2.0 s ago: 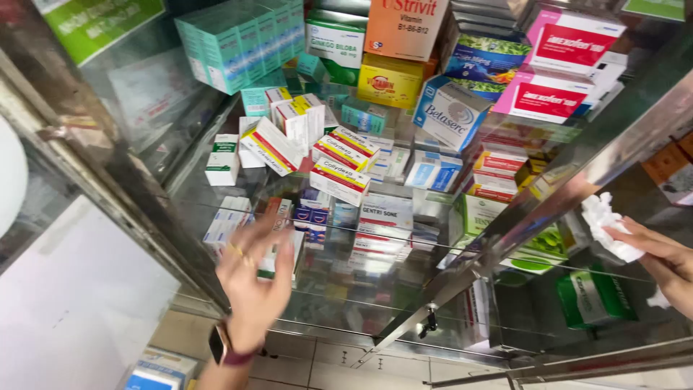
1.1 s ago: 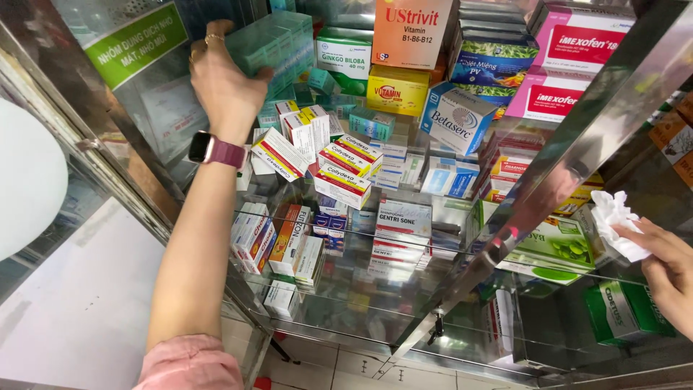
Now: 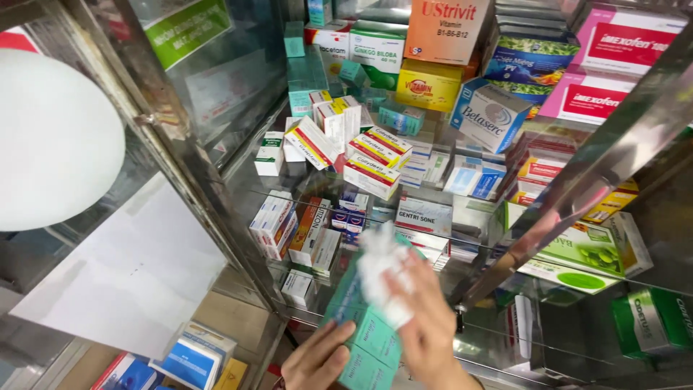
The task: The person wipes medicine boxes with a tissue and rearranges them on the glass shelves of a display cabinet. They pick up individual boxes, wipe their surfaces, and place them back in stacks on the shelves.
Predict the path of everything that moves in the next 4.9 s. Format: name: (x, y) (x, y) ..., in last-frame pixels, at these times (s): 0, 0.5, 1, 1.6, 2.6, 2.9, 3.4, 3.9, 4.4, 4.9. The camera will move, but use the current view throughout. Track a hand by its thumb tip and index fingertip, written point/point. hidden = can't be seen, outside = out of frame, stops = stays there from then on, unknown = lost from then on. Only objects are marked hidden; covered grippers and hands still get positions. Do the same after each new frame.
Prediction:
crumpled white tissue: (383, 273) (363, 326) (387, 362) (412, 343) (400, 318) (399, 322) (391, 327) (387, 328) (374, 329) (382, 324)
wrapped multipack of teal boxes: (366, 325) (355, 303) (367, 310) (474, 186) (485, 188) stops
wrapped multipack of teal boxes: (306, 81) (306, 81) (306, 81) (306, 81) (306, 81) (306, 81) (314, 87) (336, 99) (352, 115) (358, 127)
small teal box: (295, 39) (295, 39) (295, 39) (295, 39) (295, 39) (295, 39) (295, 39) (320, 61) (309, 90) (361, 70)
small teal box: (353, 75) (353, 75) (353, 75) (353, 75) (353, 75) (353, 75) (353, 75) (392, 88) hidden hidden
pair of small teal boxes: (401, 118) (401, 118) (401, 118) (401, 118) (401, 118) hidden hidden hidden (408, 112) (413, 108)
white, red and yellow Colydexa box: (311, 143) (311, 143) (311, 143) (311, 143) (360, 148) (415, 133) (388, 150) (388, 150) (385, 160) (386, 157)
white, red and yellow Colydexa box: (371, 177) (371, 177) (371, 177) (371, 177) (371, 177) (425, 191) (413, 189) (413, 189) (401, 203) (402, 202)
white, red and yellow Colydexa box: (380, 147) (380, 147) (380, 147) (380, 147) (380, 147) (436, 148) (428, 153) (428, 153) (430, 165) (431, 163)
bunch of white, red and yellow boxes: (337, 119) (337, 119) (337, 119) (337, 119) (373, 115) (408, 106) (412, 115) (412, 115) (446, 131) (449, 127)
small white box: (292, 142) (292, 142) (292, 142) (292, 142) (337, 130) (361, 117) (356, 119) (384, 123) hidden hidden
left hand: (342, 366)/(340, 342) (338, 371)/(295, 352) (334, 367)/(319, 354) (479, 230)/(446, 195) (378, 158)/(355, 123) (424, 156)/(395, 110) (339, 95)/(285, 62) (346, 135)/(314, 92) (372, 138)/(336, 94) (337, 91)/(311, 68)
right hand: (397, 307)/(382, 285) (354, 342)/(382, 317) (409, 318)/(395, 302) (429, 323)/(416, 305) (417, 329)/(406, 313) (413, 334)/(405, 317) (408, 340)/(401, 321) (402, 338)/(394, 323) (390, 337)/(382, 322) (397, 339)/(390, 323)

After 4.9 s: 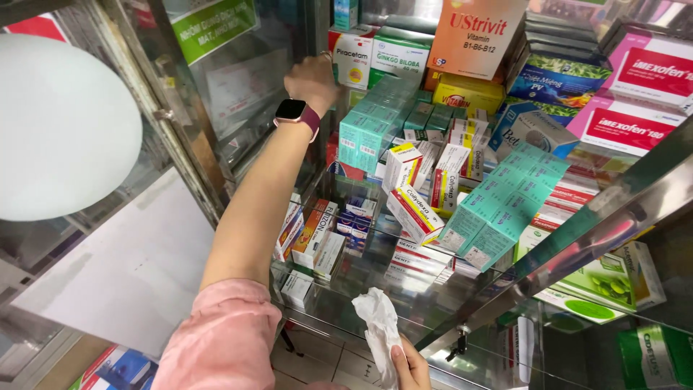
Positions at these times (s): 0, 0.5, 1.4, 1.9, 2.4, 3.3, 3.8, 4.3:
crumpled white tissue: (380, 330) (373, 334) (384, 311) (364, 245) (309, 275) (335, 185) (327, 121) (286, 159)
wrapped multipack of teal boxes: (377, 121) (377, 121) (327, 132) (304, 320) (302, 358) hidden hidden hidden
small teal box: (378, 73) (438, 54) (411, 133) stops
left hand: (350, 92)/(325, 66) (435, 65)/(429, 36) (313, 171)/(286, 134) (321, 375)/(262, 335) outside/(271, 368) unknown
right hand: (395, 347)/(388, 330) (388, 348)/(379, 333) (390, 348)/(390, 327) (363, 309)/(363, 279) (341, 320)/(324, 292) (351, 242)/(352, 211) (332, 146)/(334, 124) (321, 188)/(295, 166)

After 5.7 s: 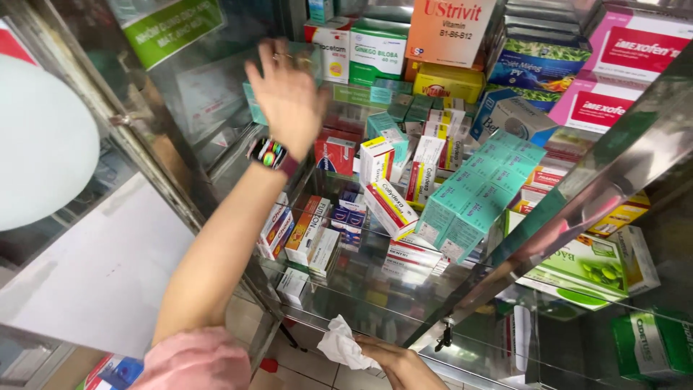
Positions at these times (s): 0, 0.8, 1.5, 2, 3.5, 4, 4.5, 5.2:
crumpled white tissue: (342, 343) (347, 359) (346, 353) (349, 354) (353, 358) (358, 342) (368, 338) (366, 322)
wrapped multipack of teal boxes: (480, 195) (511, 171) (272, 38) (282, 44) (266, 45) stops
wrapped multipack of teal boxes: (284, 81) (298, 93) stops
small teal box: (321, 11) (321, 11) (321, 11) hidden hidden hidden hidden (326, 269)
left hand: (323, 87)/(302, 68) (482, 232)/(472, 163) (270, 52)/(243, 16) (268, 62)/(247, 22) (411, 125)/(388, 85) unknown
right hand: (372, 366)/(355, 346) (388, 381)/(362, 360) (385, 373)/(366, 359) (386, 377)/(368, 360) (385, 382)/(367, 361) (391, 362)/(376, 347) (385, 353)/(376, 339) (380, 329)/(372, 309)

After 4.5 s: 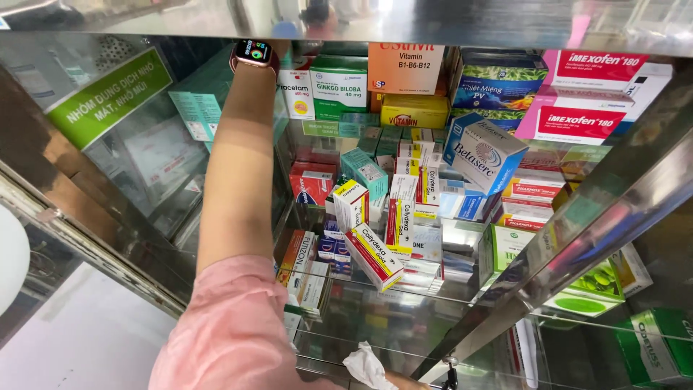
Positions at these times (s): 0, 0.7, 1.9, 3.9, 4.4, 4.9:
crumpled white tissue: (368, 366) (363, 354) (392, 354) (394, 350) (390, 366) (395, 365)
small teal box: (365, 173) (365, 173) (365, 173) (365, 173) (379, 184) (370, 134)
small teal box: hidden (296, 338) outside hidden (234, 71) (234, 71)
right hand: (387, 381)/(376, 366) (378, 360)/(368, 338) (390, 380)/(386, 352) (393, 371)/(393, 347) (392, 386)/(388, 360) (400, 388)/(401, 354)

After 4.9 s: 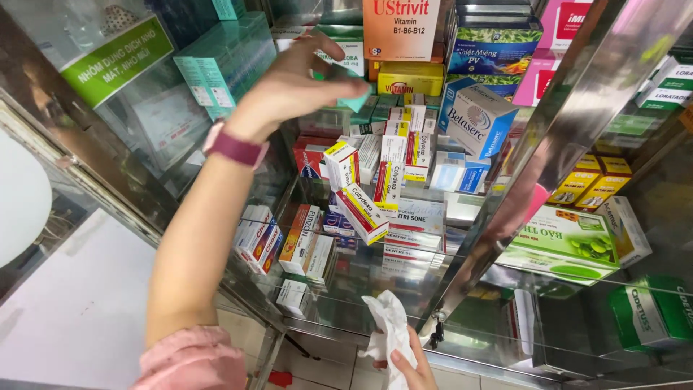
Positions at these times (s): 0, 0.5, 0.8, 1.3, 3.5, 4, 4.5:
crumpled white tissue: (390, 330) (412, 321) (352, 329) (395, 324) (381, 341) (385, 345) (388, 348)
small teal box: (349, 89) (359, 331) (359, 329) (358, 327) hidden (235, 7) (235, 7)
pair of small teal boxes: (375, 110) (375, 110) (375, 110) (375, 110) (375, 110) (375, 110) (364, 121)
left hand: (360, 94)/(341, 66) (358, 355)/(351, 312) (349, 327)/(354, 308) (359, 341)/(345, 308) unknown
right hand: (395, 350)/(396, 321) (390, 341)/(393, 313) (344, 357)/(355, 321) (370, 337)/(380, 313) (396, 333)/(394, 320) unknown

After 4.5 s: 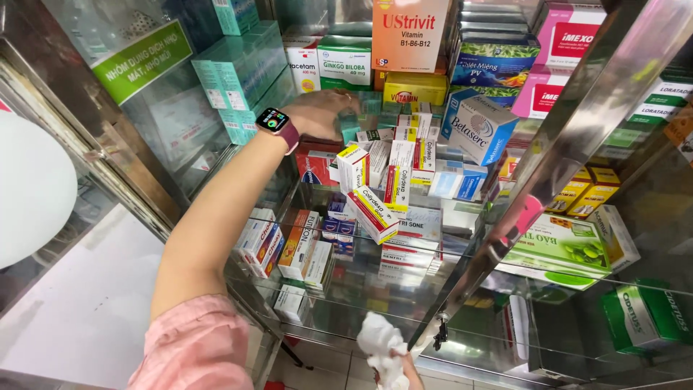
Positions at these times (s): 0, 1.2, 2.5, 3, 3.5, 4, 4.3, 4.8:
crumpled white tissue: (382, 349) (363, 320) (360, 338) (367, 352) (372, 351) (380, 357) (394, 353) (367, 362)
small teal box: (366, 103) (366, 103) (366, 103) (366, 103) (366, 103) (366, 103) (365, 95) (318, 76)
pair of small teal boxes: (363, 124) (359, 326) (162, 72) (206, 32) (226, 15) (222, 9) stops
left hand: (336, 141)/(359, 112) (351, 350)/(366, 310) (192, 75)/(158, 55) unknown
right hand: (403, 370)/(386, 355) (366, 340)/(366, 325) (385, 339)/(375, 335) (389, 346)/(380, 338) (391, 346)/(378, 336) (407, 345)/(384, 331) (402, 353)/(390, 331) (369, 368)/(367, 339)

